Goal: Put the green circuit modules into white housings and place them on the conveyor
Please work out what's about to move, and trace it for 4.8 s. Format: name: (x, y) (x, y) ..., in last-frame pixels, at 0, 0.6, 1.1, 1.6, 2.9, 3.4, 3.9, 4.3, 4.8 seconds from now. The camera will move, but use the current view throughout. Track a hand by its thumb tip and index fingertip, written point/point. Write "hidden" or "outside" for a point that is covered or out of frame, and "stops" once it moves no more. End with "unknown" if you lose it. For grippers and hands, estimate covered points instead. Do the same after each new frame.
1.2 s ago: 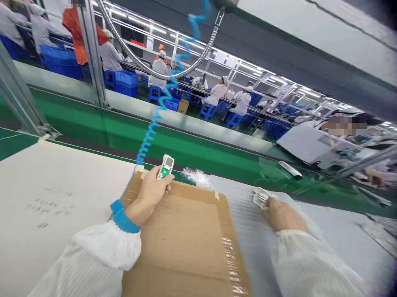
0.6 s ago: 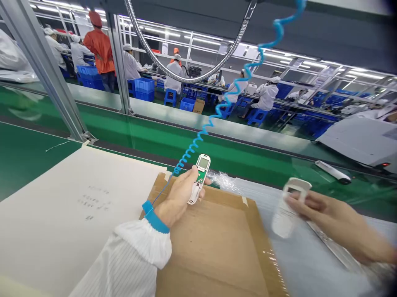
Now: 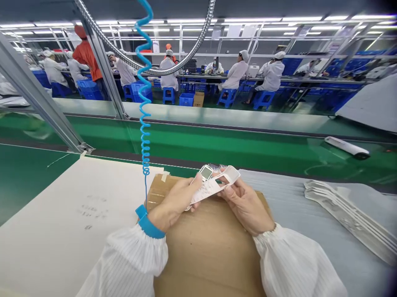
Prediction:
green circuit module with display in white body: (202, 179) (215, 179) (199, 182) (232, 209) (233, 192) (228, 195) (164, 144) (160, 134) (85, 131)
white housing cover with window: (214, 186) (215, 188) (198, 189) (231, 217) (233, 192) (228, 195) (164, 144) (160, 134) (85, 131)
left hand: (205, 174)/(203, 194) (214, 188)/(214, 177) (217, 190)/(214, 178) (247, 225)/(232, 197) (207, 181)/(208, 202) (214, 182)/(209, 203) (168, 147)/(165, 149) (161, 139)/(157, 137) (186, 178)/(188, 176)

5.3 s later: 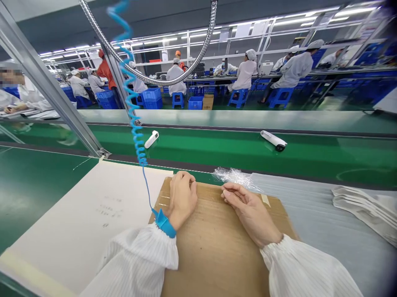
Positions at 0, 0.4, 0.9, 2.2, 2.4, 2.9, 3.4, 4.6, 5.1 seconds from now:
green circuit module with display in white body: (273, 140) (273, 140) (273, 140) (210, 150) (207, 179) (213, 190) (188, 173) (194, 172) (201, 178)
white housing cover with window: hidden hidden hidden hidden hidden hidden hidden (255, 186) (221, 185)
left hand: (191, 183)/(195, 183) (191, 182)/(195, 183) (191, 182)/(196, 183) (195, 179)/(196, 170) (204, 183)/(209, 174) (216, 196)/(222, 200) (195, 175)/(197, 175) (213, 182)/(209, 181) (216, 182)/(212, 190)
right hand: (224, 190)/(223, 187) (224, 190)/(223, 188) (224, 190)/(222, 187) (221, 143)/(220, 150) (224, 155)/(221, 173) (230, 178)/(228, 182) (242, 174)/(242, 180) (255, 177)/(254, 179) (230, 185)/(227, 169)

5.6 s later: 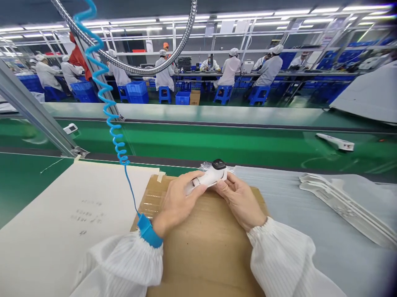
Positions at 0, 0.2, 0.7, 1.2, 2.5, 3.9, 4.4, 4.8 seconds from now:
green circuit module with display in white body: (208, 177) (210, 177) (239, 202) (205, 187) hidden (143, 134) stops
white housing cover with window: (209, 185) (211, 184) (240, 207) (205, 188) hidden (143, 134) stops
left hand: (204, 185)/(206, 174) (206, 185)/(209, 176) (239, 224)/(221, 203) (218, 193)/(215, 179) unknown
right hand: (218, 179)/(213, 170) (219, 177)/(214, 170) (243, 173)/(241, 185) (212, 180)/(208, 180) (213, 179)/(210, 175) (209, 191)/(211, 176) stops

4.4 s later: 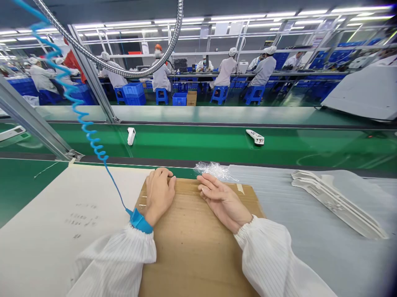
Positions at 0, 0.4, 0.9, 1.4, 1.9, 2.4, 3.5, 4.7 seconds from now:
green circuit module with display in white body: (256, 137) (256, 137) (256, 137) (256, 137) (256, 137) (256, 137) (188, 152) (163, 170)
left hand: (172, 178)/(173, 178) (172, 178)/(173, 178) (172, 178)/(173, 178) (175, 176)/(170, 167) (167, 173)/(169, 168) (172, 174)/(176, 175) (170, 172)/(171, 165) (171, 171)/(172, 171)
right hand: (203, 189)/(204, 175) (203, 189)/(204, 176) (202, 188)/(203, 176) (203, 187)/(203, 176) (203, 188)/(203, 177) (203, 188)/(203, 177) (198, 144)/(204, 142) (251, 173)/(251, 172)

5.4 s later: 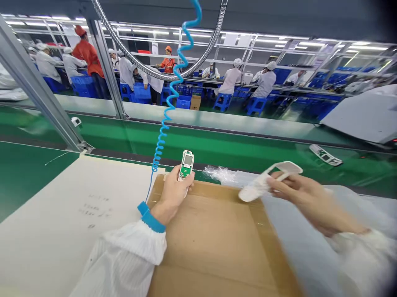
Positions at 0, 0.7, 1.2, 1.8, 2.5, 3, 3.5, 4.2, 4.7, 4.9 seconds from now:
green circuit module with display in white body: (185, 167) (213, 174) (254, 179) (260, 181) (262, 180) hidden (170, 151) (98, 129) stops
white housing cover with window: (269, 181) hidden hidden hidden hidden hidden (170, 151) (98, 129) stops
left hand: (196, 173)/(192, 171) (204, 177)/(204, 182) (213, 189)/(215, 179) (217, 190)/(209, 180) (216, 194)/(212, 186) (219, 184)/(212, 202) (166, 159)/(168, 158) (170, 153)/(170, 154) (186, 178)/(190, 181) (186, 178)/(189, 180)
right hand: (266, 180)/(267, 184) (224, 186)/(214, 177) (227, 181)/(218, 176) (234, 174)/(222, 178) (238, 173)/(228, 176) (231, 178)/(219, 177) (221, 180)/(218, 177) (220, 184)/(217, 178) (217, 188)/(216, 178) (216, 191)/(216, 179)

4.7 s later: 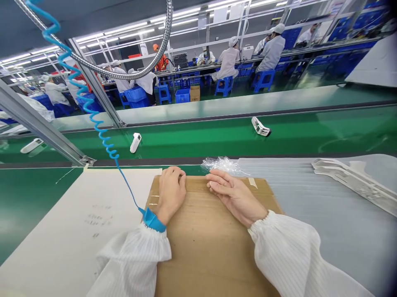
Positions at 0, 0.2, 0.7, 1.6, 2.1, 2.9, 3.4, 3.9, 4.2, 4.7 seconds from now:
green circuit module with display in white body: (261, 127) (261, 127) (261, 127) (227, 130) (199, 166) (194, 181) (189, 177) (174, 164) (177, 168) (188, 171)
white housing cover with window: hidden hidden hidden hidden hidden hidden hidden hidden (340, 173) (224, 171)
left hand: (182, 176)/(186, 178) (181, 176)/(185, 178) (173, 177)/(178, 171) (174, 176)/(180, 173) (195, 174)/(196, 169) (193, 178)/(195, 183) (188, 177)/(190, 181) (178, 162)/(182, 175) (189, 169)/(189, 179) (202, 175)/(197, 171)
right hand: (211, 182)/(211, 172) (209, 185)/(211, 172) (208, 184)/(209, 172) (230, 138)/(229, 139) (210, 148)/(209, 151) (212, 181)/(213, 189) (212, 178)/(211, 187) (260, 164)/(259, 162) (348, 179)/(357, 186) (222, 165)/(227, 161)

